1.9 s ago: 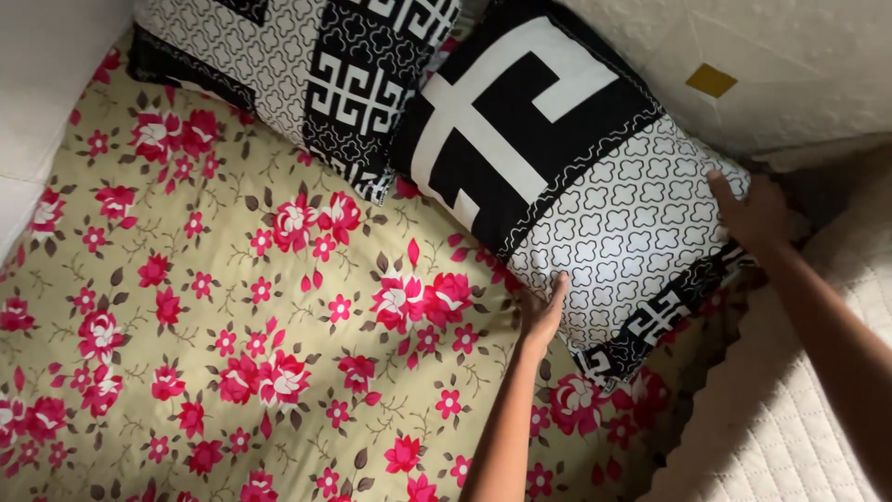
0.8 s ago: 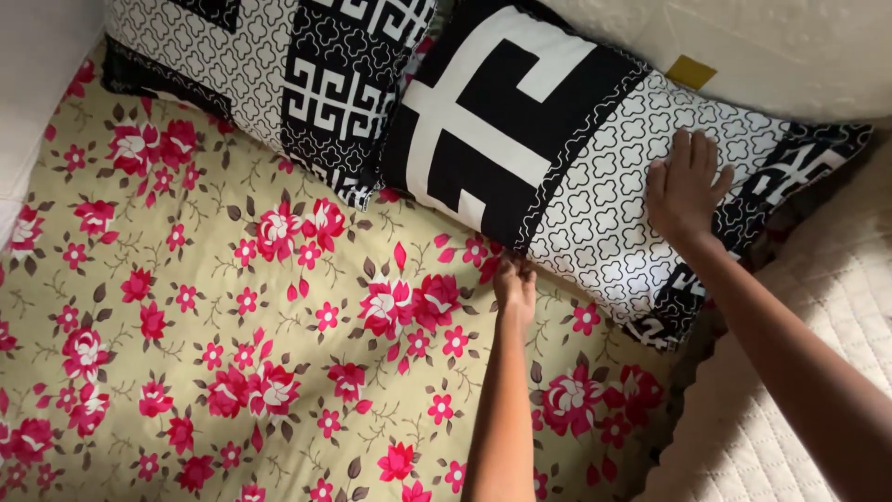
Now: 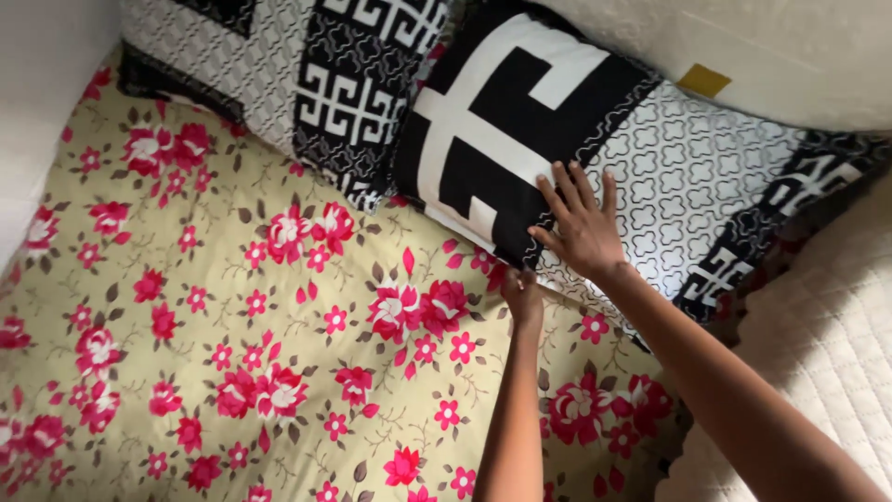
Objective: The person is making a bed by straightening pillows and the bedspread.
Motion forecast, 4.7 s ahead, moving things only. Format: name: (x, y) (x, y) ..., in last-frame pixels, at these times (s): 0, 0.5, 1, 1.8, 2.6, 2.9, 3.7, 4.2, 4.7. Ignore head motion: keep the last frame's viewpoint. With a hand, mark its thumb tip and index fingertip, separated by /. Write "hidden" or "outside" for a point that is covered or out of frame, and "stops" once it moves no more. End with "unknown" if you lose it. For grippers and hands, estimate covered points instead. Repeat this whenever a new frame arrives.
black and white patterned pillow: (599, 170) (588, 161) (598, 163) (574, 196) stops
left hand: (528, 269)/(526, 274) (475, 243)/(478, 241) (410, 183)/(382, 169) (380, 357)/(371, 328) outside outside outside unknown
right hand: (528, 232)/(541, 178) (516, 233)/(523, 178) (525, 235)/(532, 183) (454, 339)/(462, 288) outside outside outside outside outside

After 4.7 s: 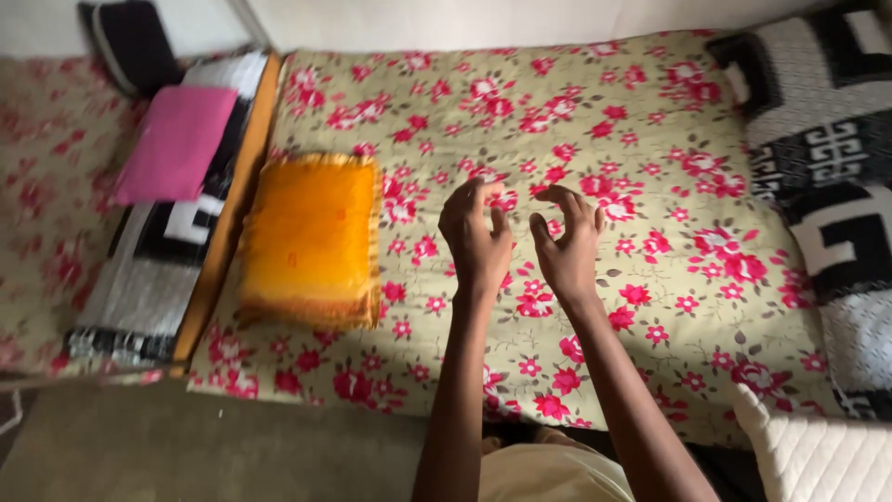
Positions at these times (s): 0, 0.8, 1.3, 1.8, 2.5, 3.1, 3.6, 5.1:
orange ruffled cushion: (312, 240) (312, 240) (312, 240) (312, 240) (312, 240) (323, 239) (323, 236) (539, 358)
left hand: (495, 211)/(494, 188) (400, 194)/(395, 172) (294, 209)/(285, 191) (279, 241)/(274, 227) (295, 248)/(271, 236) (289, 256)/(267, 263) (292, 260)/(285, 266) (471, 293)/(478, 293)
right hand: (534, 219)/(539, 199) (451, 189)/(454, 188) (361, 214)/(366, 209) (351, 247)/(358, 238) (347, 250)/(377, 233) (368, 264)/(390, 274) (377, 260)/(380, 276) (612, 331)/(612, 348)

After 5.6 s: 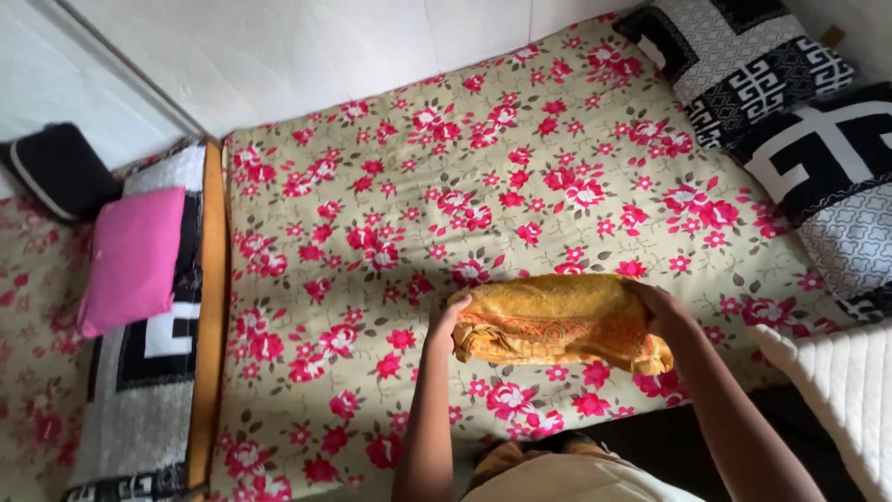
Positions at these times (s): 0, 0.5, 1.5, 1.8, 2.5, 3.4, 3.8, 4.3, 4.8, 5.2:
orange ruffled cushion: (557, 318) (526, 307) (531, 214) (524, 212) (514, 235) (519, 232) (519, 215) (521, 240) (521, 225) (519, 223)
left hand: (470, 296)/(467, 292) (435, 268)/(429, 272) (466, 232)/(450, 228) (467, 253)/(450, 237) (449, 313)/(442, 310) (453, 285)/(447, 278) (441, 262)/(440, 258) (423, 298)/(439, 311) (452, 252)/(442, 275) (457, 252)/(444, 253)
right hand: (623, 281)/(623, 291) (589, 281)/(592, 291) (587, 235)/(597, 237) (574, 238)/(588, 235) (554, 317)/(573, 322) (566, 317)/(569, 310) (582, 280)/(579, 270) (576, 298)/(560, 310) (593, 261)/(572, 270) (561, 282)/(563, 282)

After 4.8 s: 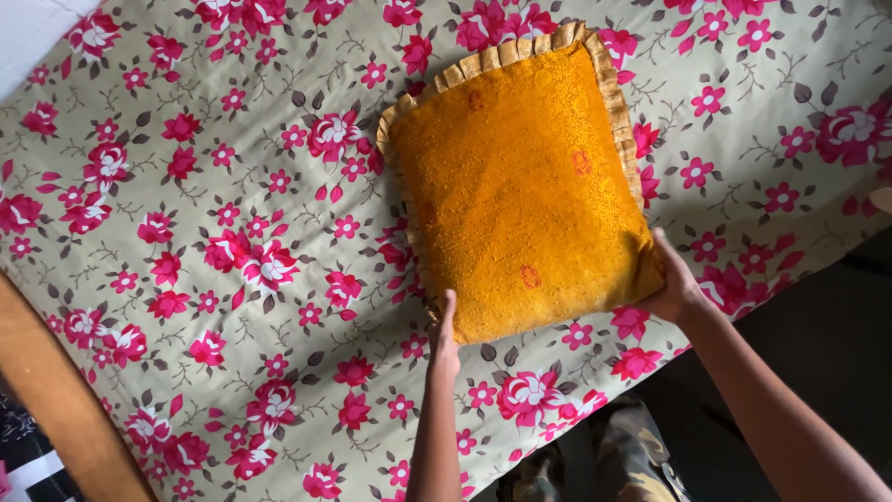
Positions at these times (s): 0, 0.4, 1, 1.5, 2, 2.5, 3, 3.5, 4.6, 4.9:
orange ruffled cushion: (519, 192) (514, 189) (520, 184) (537, 183) (542, 201) (541, 210) (545, 216) (555, 230) outside outside
left hand: (447, 295)/(444, 303) (456, 299)/(434, 289) (464, 264)/(431, 258) (493, 198)/(463, 149) (519, 168)/(494, 121) (520, 110)/(470, 82) (527, 127)/(469, 98) (531, 163)/(488, 148) outside/(810, 332) unknown
right hand: (664, 230)/(627, 239) (619, 267)/(614, 252) (640, 223)/(660, 197) (585, 271)/(599, 259) (580, 292)/(568, 293) (576, 306)/(568, 311) (586, 301)/(575, 298) (602, 308)/(589, 297) outside outside

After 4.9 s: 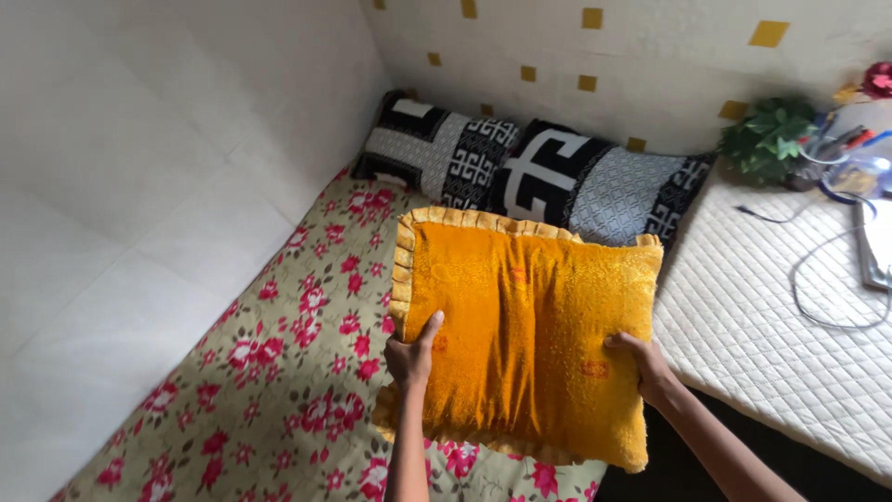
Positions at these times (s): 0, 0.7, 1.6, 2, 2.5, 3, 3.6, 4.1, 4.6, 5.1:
orange ruffled cushion: (519, 335) (523, 244) (505, 119) (498, 125) (494, 134) (498, 144) (495, 139) (491, 140) (491, 132) (497, 120)
left hand: (438, 313)/(426, 325) (452, 216)/(438, 229) (449, 98)/(442, 120) (448, 109)/(414, 97) (478, 136)/(444, 128) (471, 143)/(433, 135) (472, 144)/(433, 135) (468, 148)/(430, 141) (487, 167)/(467, 187) (511, 156)/(520, 163)
right hand: (614, 338)/(607, 335) (607, 246)/(605, 249) (563, 118)/(567, 127) (546, 125)/(554, 135) (539, 125)/(551, 132) (558, 114)/(566, 125) (550, 98)/(542, 105) (553, 126)/(543, 136) (549, 145)/(550, 142) (550, 156)/(550, 158)

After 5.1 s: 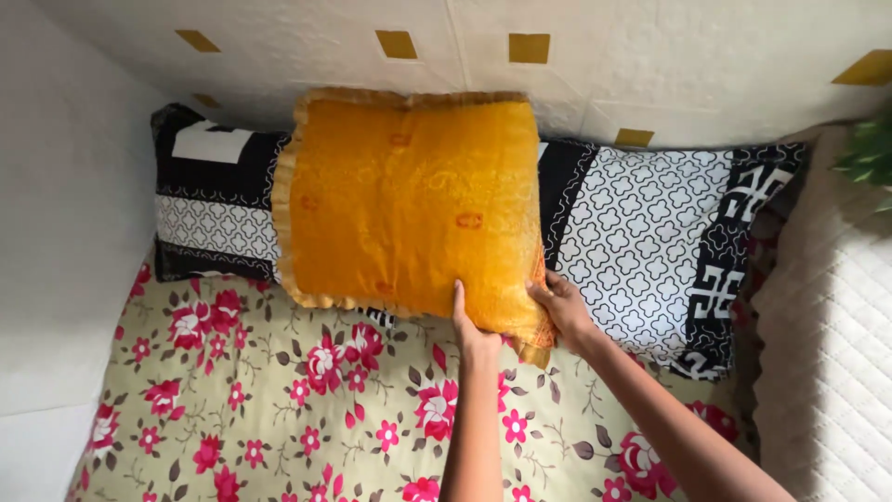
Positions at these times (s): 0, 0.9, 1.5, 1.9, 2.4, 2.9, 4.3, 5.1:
orange ruffled cushion: (411, 209) (422, 204) (413, 208) (414, 207) (416, 223) (409, 238) (390, 254) (392, 246)
left hand: (456, 284)/(470, 275) (452, 267)/(464, 258) (455, 301)/(483, 297) (459, 307)/(461, 295) (456, 248)/(403, 243) (500, 257)/(421, 239) (385, 237)/(351, 196) (400, 242)/(362, 215)
right hand: (529, 282)/(525, 271) (502, 266)/(485, 267) (498, 299)/(497, 297) (497, 292)/(502, 267) (468, 240)/(469, 205) (459, 221)/(461, 186) (419, 241)/(415, 210) (427, 237)/(424, 207)

